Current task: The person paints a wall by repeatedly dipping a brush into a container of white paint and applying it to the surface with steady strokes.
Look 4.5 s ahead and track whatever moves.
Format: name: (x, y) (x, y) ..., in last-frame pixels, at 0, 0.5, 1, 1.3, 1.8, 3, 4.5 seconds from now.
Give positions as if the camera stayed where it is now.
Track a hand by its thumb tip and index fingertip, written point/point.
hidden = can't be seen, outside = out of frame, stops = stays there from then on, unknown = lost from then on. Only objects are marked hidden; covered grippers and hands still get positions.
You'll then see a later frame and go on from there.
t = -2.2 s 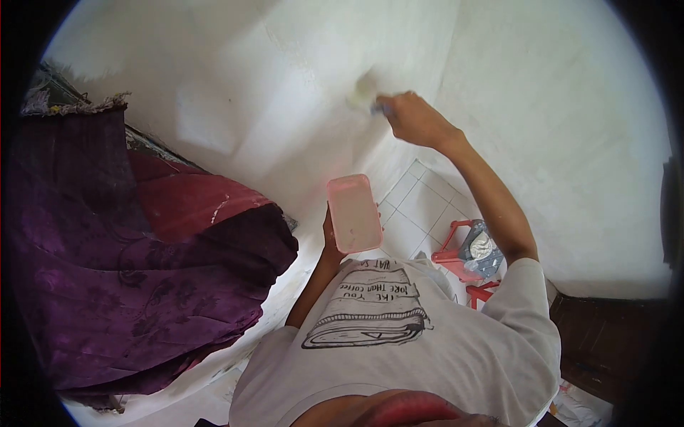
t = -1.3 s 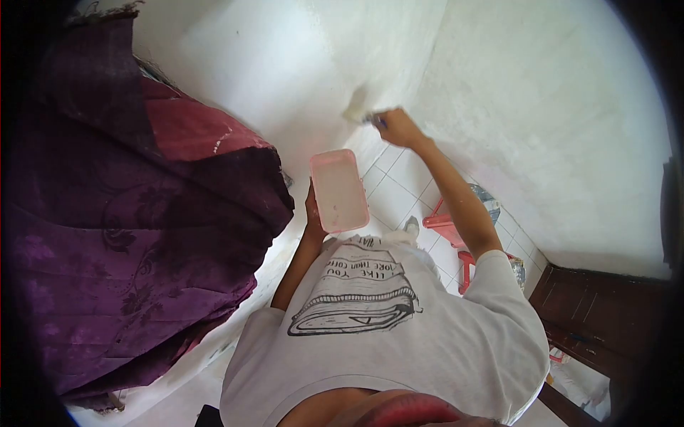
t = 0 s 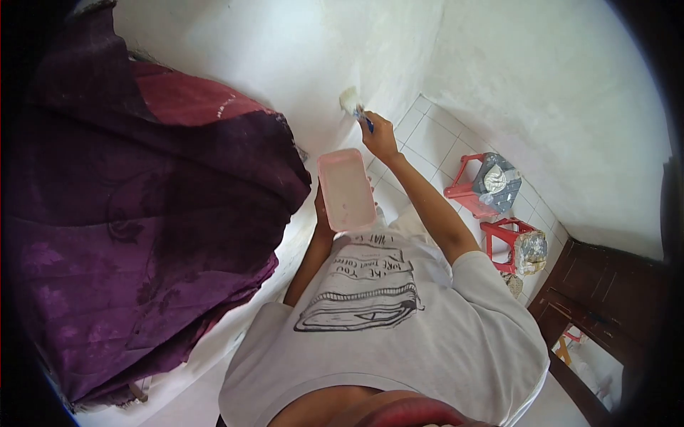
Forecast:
blue-handled paintbrush: (358, 111) (365, 51) (367, 90) (363, 22) (366, 74) (376, 134) (409, 104)
pink plastic paint container: (346, 190) (348, 174) (347, 177) (348, 172) (352, 162) (347, 173) (343, 161)
left hand: (321, 179)/(355, 168) (320, 166)/(355, 152) (319, 172)/(352, 157) (322, 164)/(356, 151) (327, 152)/(362, 141) (322, 166)/(355, 153) (333, 150)/(365, 131)
right hand: (361, 120)/(361, 109) (380, 66)/(378, 78) (373, 90)/(381, 104) (376, 33)/(380, 50) (375, 73)/(385, 89) (371, 127)/(379, 139) (419, 110)/(410, 123)

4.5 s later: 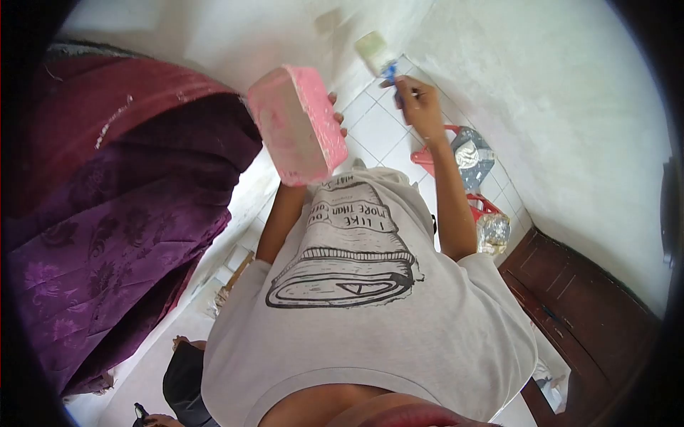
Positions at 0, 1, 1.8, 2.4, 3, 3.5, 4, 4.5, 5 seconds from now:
blue-handled paintbrush: (386, 67) (349, 218) (408, 237) (463, 230) (472, 243) (475, 222) (488, 232) (477, 229) (471, 224)
pink plastic paint container: (297, 125) (338, 188) (410, 200) (455, 216) (461, 221) (464, 218) stops
left hand: (286, 111)/(327, 92) (327, 164)/(358, 163) (390, 167)/(427, 176) (443, 187)/(465, 187) (453, 193)/(479, 197) (460, 186)/(478, 188) stops
right hand: (396, 77)/(383, 89) (368, 246)/(364, 232) (427, 247)/(419, 240) (475, 240)/(468, 233) (487, 249)/(481, 240) (482, 234)/(478, 226) (499, 243)/(502, 232) (483, 238)/(485, 230) (481, 230)/(481, 222)

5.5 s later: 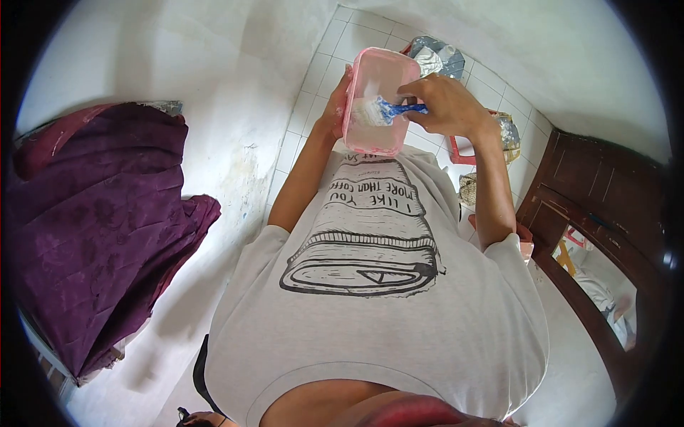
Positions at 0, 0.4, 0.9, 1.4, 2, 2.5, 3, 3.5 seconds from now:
blue-handled paintbrush: (385, 110) (377, 92) (372, 88) (399, 93) (318, 59) outside hidden hidden
pink plastic paint container: (381, 102) (381, 82) (372, 73) (353, 85) (280, 110) hidden hidden hidden
left hand: (345, 66)/(381, 69) (341, 49)/(385, 52) (332, 47)/(386, 38) (316, 71)/(353, 57) (246, 110)/(272, 93) unknown
right hand: (414, 110)/(404, 93) (406, 98)/(397, 81) (399, 97)/(390, 77) (420, 112)/(419, 95) (334, 80)/(332, 71) outside unknown

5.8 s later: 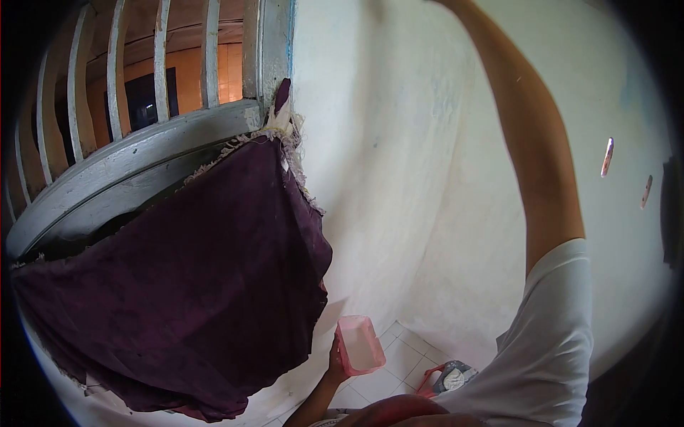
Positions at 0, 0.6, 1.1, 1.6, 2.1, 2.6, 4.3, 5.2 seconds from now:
blue-handled paintbrush: hidden (375, 147) (367, 77) (400, 102) (371, 73) (384, 61) hidden outside
pink plastic paint container: hidden (360, 357) (351, 362) (340, 375) (335, 373) (339, 370) hidden hidden

